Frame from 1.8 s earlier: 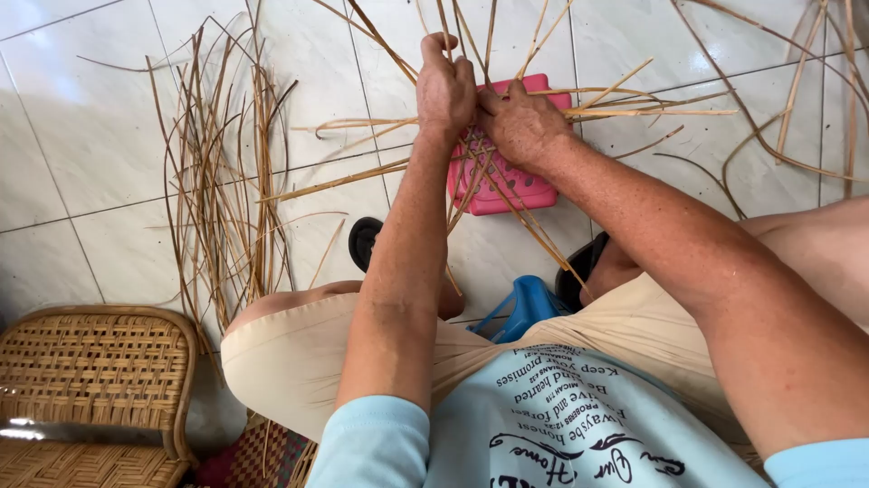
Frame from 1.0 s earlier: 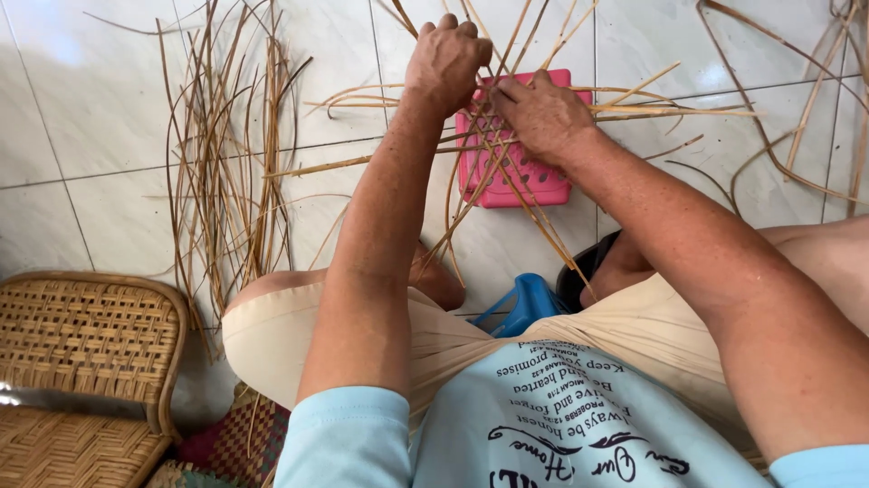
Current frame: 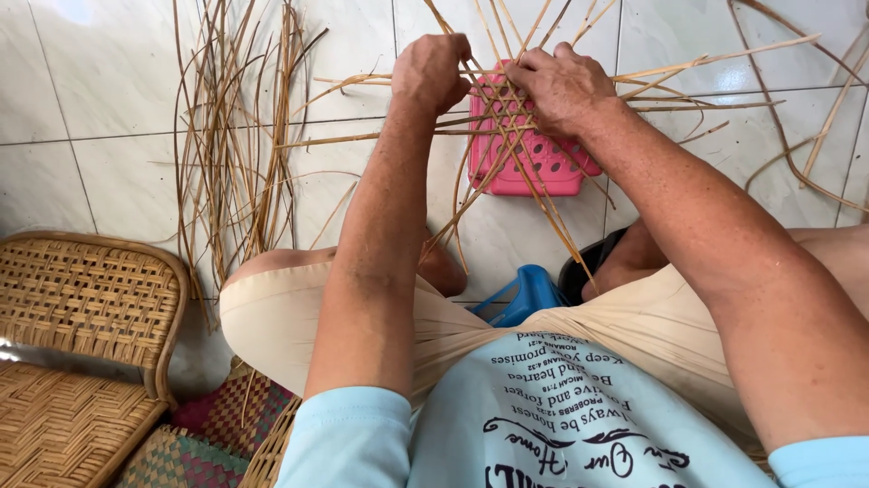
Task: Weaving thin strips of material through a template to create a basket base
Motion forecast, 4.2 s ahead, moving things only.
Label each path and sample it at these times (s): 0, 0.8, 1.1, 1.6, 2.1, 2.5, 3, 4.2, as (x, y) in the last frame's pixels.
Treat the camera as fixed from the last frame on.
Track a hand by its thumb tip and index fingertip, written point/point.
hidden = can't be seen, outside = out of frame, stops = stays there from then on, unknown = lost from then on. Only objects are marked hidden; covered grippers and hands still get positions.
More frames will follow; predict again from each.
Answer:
woven rattan lattice base: (505, 108) (510, 110) (508, 109) (506, 110) (506, 109) (503, 108) (504, 104) (523, 96)
left hand: (460, 77)/(466, 60) (516, 48)/(507, 46) (506, 51)/(503, 40) (512, 59)/(494, 53) (487, 71)/(473, 58) (470, 74)/(460, 72) outside (516, 106)/(500, 69)
right hand: (545, 105)/(506, 72) (542, 107)/(511, 78) (544, 110)/(510, 67) (542, 109)/(508, 66) (544, 101)/(504, 63) (531, 92)/(508, 64) (532, 93)/(507, 62) (532, 109)/(532, 61)

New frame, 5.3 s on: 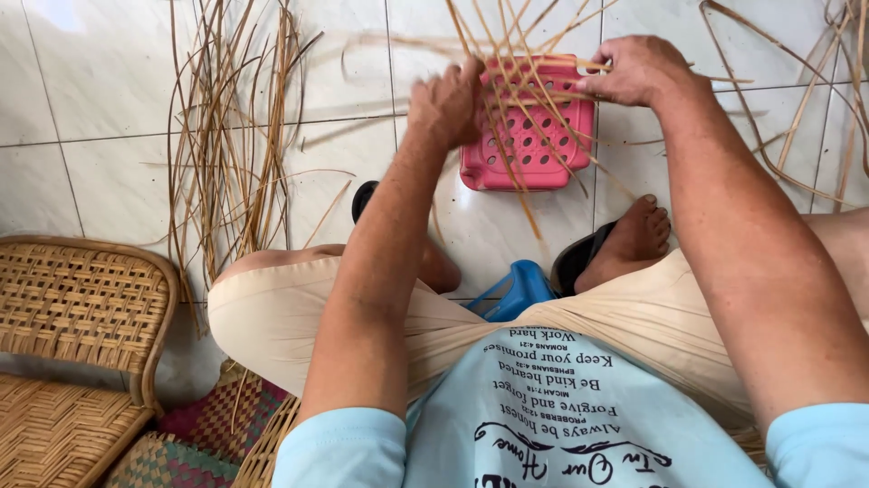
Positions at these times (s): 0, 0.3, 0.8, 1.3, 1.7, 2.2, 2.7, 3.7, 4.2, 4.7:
woven rattan lattice base: (516, 84) outside (527, 48) (532, 87) (526, 94) (517, 105) (516, 94) (522, 77) stops
pink perforated plastic stool: (530, 122) (530, 122) (530, 122) (530, 122) (525, 130) (517, 136) (518, 118) (526, 71) (517, 73) (517, 73)
left hand: (474, 113)/(474, 77) (402, 14)/outside (539, 154)/(534, 64) (488, 165)/(509, 101) (501, 130)/(518, 62) (511, 143)/(503, 74) (498, 164)/(508, 48) (504, 131)/(504, 44) (499, 126)/(498, 61) unknown
right hand: (575, 87)/(594, 74) (573, 64)/(573, 62) (560, 127)/(565, 120) (548, 178)/(568, 193) (569, 169)/(595, 160) (528, 112)/(531, 70) (514, 133)/(526, 66) (526, 113)/(542, 59) (519, 116)/(520, 51) (521, 103)/(533, 44)

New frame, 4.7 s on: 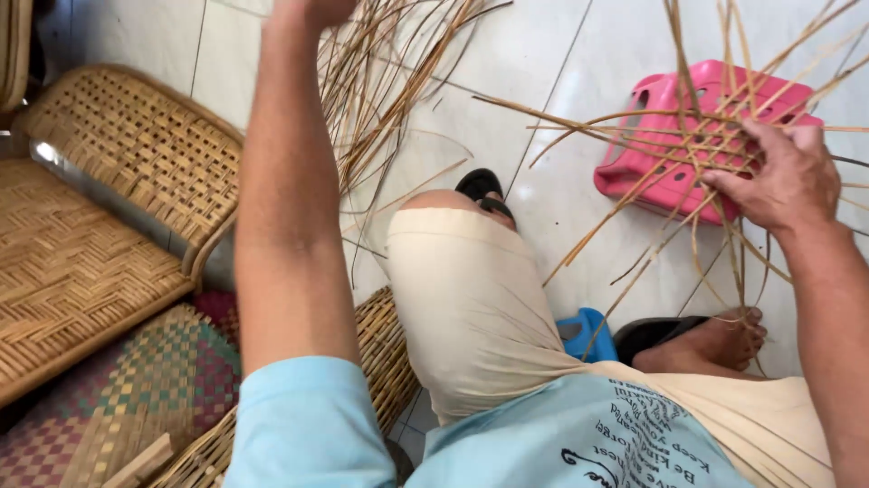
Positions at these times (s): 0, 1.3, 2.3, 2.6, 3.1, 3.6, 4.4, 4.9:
woven rattan lattice base: (717, 142) (712, 139) (704, 127) (695, 129) (722, 155) (706, 138) (704, 129) (702, 135)
dark brown rattan strip: hidden outside (719, 8) outside hidden hidden hidden hidden
right hand: (702, 172)/(746, 118) (697, 178)/(743, 135) (690, 167)/(726, 134) (688, 169)/(719, 131) (705, 174)/(751, 135) (693, 174)/(730, 139) (692, 173)/(729, 137) (688, 174)/(717, 135)

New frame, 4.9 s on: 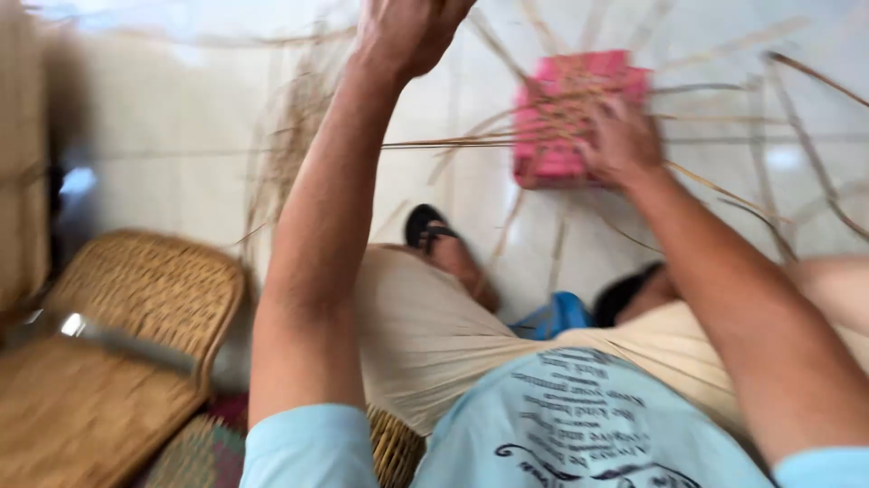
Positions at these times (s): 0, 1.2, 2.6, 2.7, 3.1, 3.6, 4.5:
woven rattan lattice base: (573, 111) (579, 113) (577, 116) (571, 116) (582, 113) (603, 98) (564, 96)
light tan rattan strip: (360, 33) (576, 97) (549, 91) (550, 94) (584, 89) (605, 78) (557, 86)
left hand: (440, 10)/(417, 30) (565, 100)/(562, 100) (565, 99)/(559, 91) (566, 96)/(565, 86) (586, 83)/(585, 86) (578, 89)/(589, 85) (493, 103)/(503, 104)
right hand: (578, 144)/(584, 106) (585, 135)/(596, 105) (582, 146)/(587, 113) (581, 145)/(585, 114) (578, 144)/(591, 110) (649, 56)/(684, 30) (635, 54)/(646, 56)

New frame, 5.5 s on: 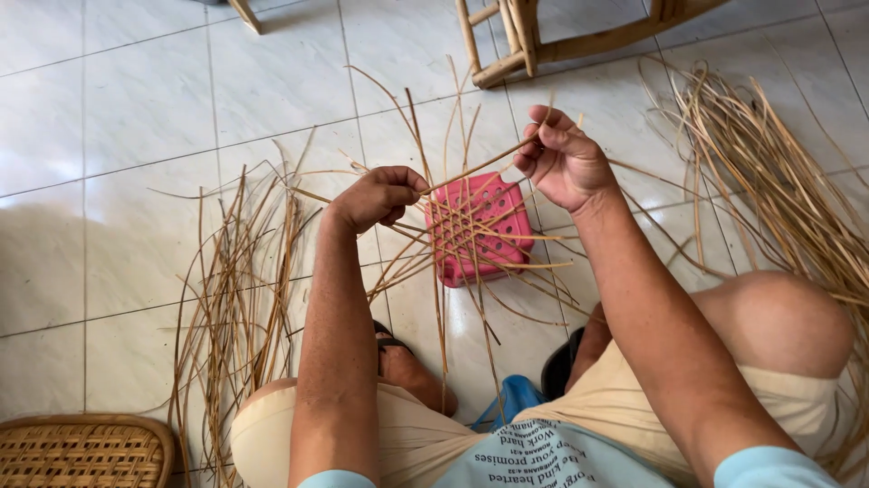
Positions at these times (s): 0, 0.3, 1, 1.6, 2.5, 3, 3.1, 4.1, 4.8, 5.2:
light tan rattan strip: (455, 178) (452, 174) (495, 169) (502, 162) (507, 171) (408, 216) (396, 220) (425, 217) (452, 211) (452, 214)
left hand: (412, 201)/(424, 195) (414, 202)/(424, 195) (452, 200)/(459, 196) (466, 190)/(472, 189) (455, 193)/(469, 189) (442, 197)/(443, 195) (451, 196)/(452, 196) (434, 198)/(440, 201) (448, 211)/(454, 212) (444, 214)/(451, 211)
right hand: (541, 133)/(535, 112) (529, 107)/(532, 85) (580, 91)/(592, 70) (588, 88)/(600, 68) (570, 108)/(574, 87) (478, 265)/(469, 232) (479, 260)/(480, 236) (474, 248)/(471, 225) (478, 242)/(469, 201) (460, 218)/(468, 209)

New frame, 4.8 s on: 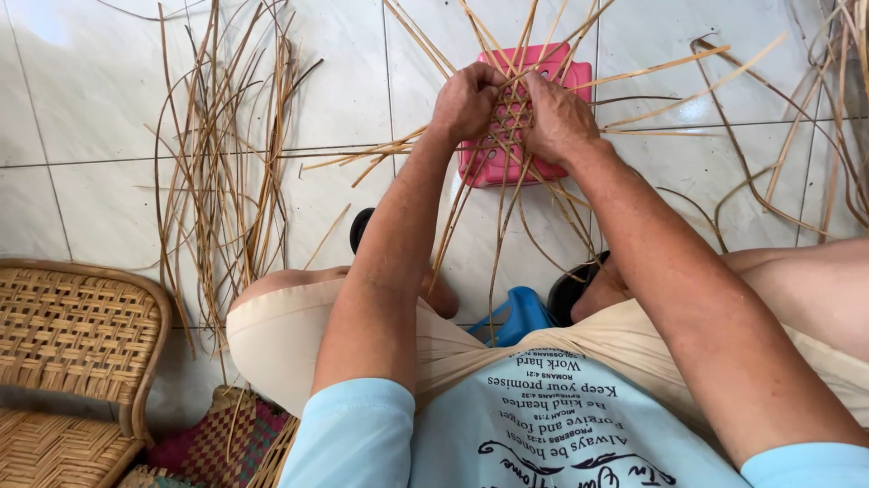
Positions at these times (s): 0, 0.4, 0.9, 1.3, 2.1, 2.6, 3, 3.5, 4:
woven rattan lattice base: (512, 115) (507, 118) (505, 120) (516, 122) (513, 123) (510, 123) (516, 124) (525, 125) (527, 125)
light tan rattan strip: (500, 87) (500, 90) (507, 99) (450, 97) (436, 104) (433, 87) (434, 101) (447, 83) (450, 81)
left hand: (495, 85)/(503, 88) (488, 89)/(498, 86) (494, 76)/(500, 73) (517, 88)/(518, 89) (514, 104)/(513, 93) (519, 100)/(512, 90) (519, 104)/(512, 93) (525, 84)/(522, 85) (523, 76)/(513, 87)
right hand: (525, 135)/(525, 75) (511, 99)/(523, 87) (529, 100)/(528, 104) (519, 134)/(527, 83) (518, 136)/(528, 97) (517, 135)/(529, 92) (522, 143)/(530, 95) stops

